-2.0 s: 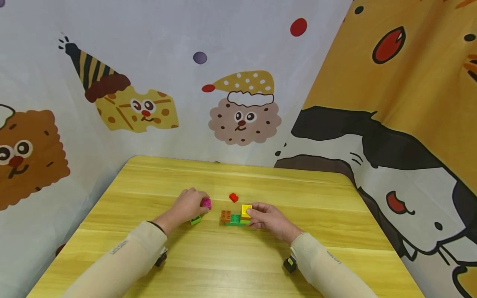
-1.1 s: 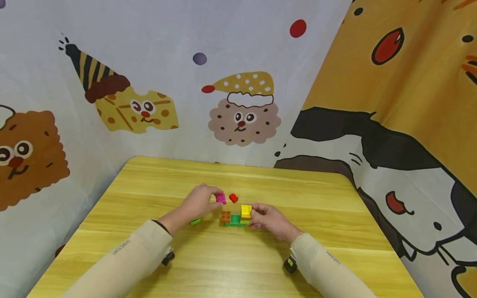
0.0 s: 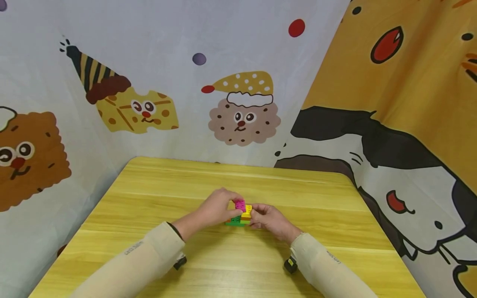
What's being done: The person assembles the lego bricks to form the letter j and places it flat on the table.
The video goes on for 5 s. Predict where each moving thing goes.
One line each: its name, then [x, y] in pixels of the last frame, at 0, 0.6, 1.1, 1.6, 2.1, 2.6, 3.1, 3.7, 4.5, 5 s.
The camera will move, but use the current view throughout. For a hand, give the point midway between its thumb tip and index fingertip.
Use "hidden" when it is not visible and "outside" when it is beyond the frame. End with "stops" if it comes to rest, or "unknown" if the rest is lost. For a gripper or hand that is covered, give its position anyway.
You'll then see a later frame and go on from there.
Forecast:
lime green lego brick: [194, 217] [194, 217] [194, 217] [194, 217] [194, 217] [194, 217] [194, 217] [195, 216] [199, 206] [204, 198]
left hand: [244, 209] [250, 210] [253, 209] [252, 211] [249, 213] [245, 211] [219, 215] [198, 220] [202, 210] [208, 202]

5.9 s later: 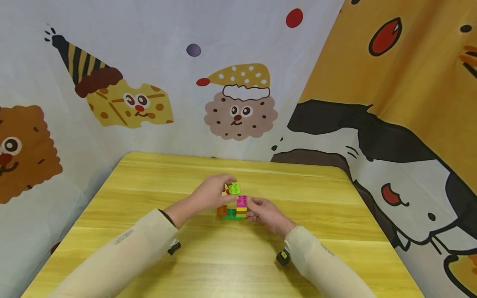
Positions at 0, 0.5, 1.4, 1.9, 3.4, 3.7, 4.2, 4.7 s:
pink lego brick: [241, 201] [243, 204] hidden hidden [244, 203] [244, 203] [242, 203] [245, 190]
lime green lego brick: [234, 189] [243, 195] [242, 198] [242, 199] [244, 196] [246, 194] [245, 196] [247, 184]
left hand: [239, 192] [247, 199] [248, 199] [247, 199] [225, 208] [227, 208] [226, 218] [229, 213]
right hand: [245, 201] [248, 201] [243, 197] [242, 197] [247, 194] [248, 194] [245, 201] [246, 186]

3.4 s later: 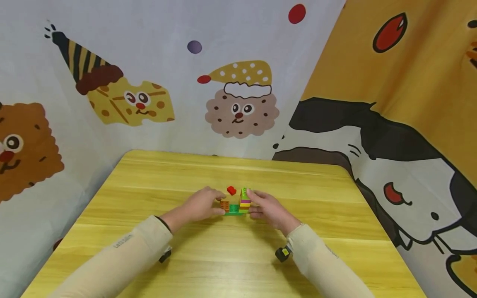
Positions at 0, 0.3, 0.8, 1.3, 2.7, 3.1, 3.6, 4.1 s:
pink lego brick: [245, 201] [245, 201] [243, 202] [246, 189] [243, 207] stops
lime green lego brick: [245, 195] [247, 193] [246, 194] [248, 183] [243, 201] stops
green, orange and yellow lego assembly: [236, 209] [235, 209] [235, 209] [238, 208] [236, 227] stops
left hand: [226, 206] [228, 207] [227, 216] [230, 211] [230, 231] stops
right hand: [248, 192] [249, 193] [246, 200] [247, 185] [243, 201] [241, 193] [235, 190] [234, 190]

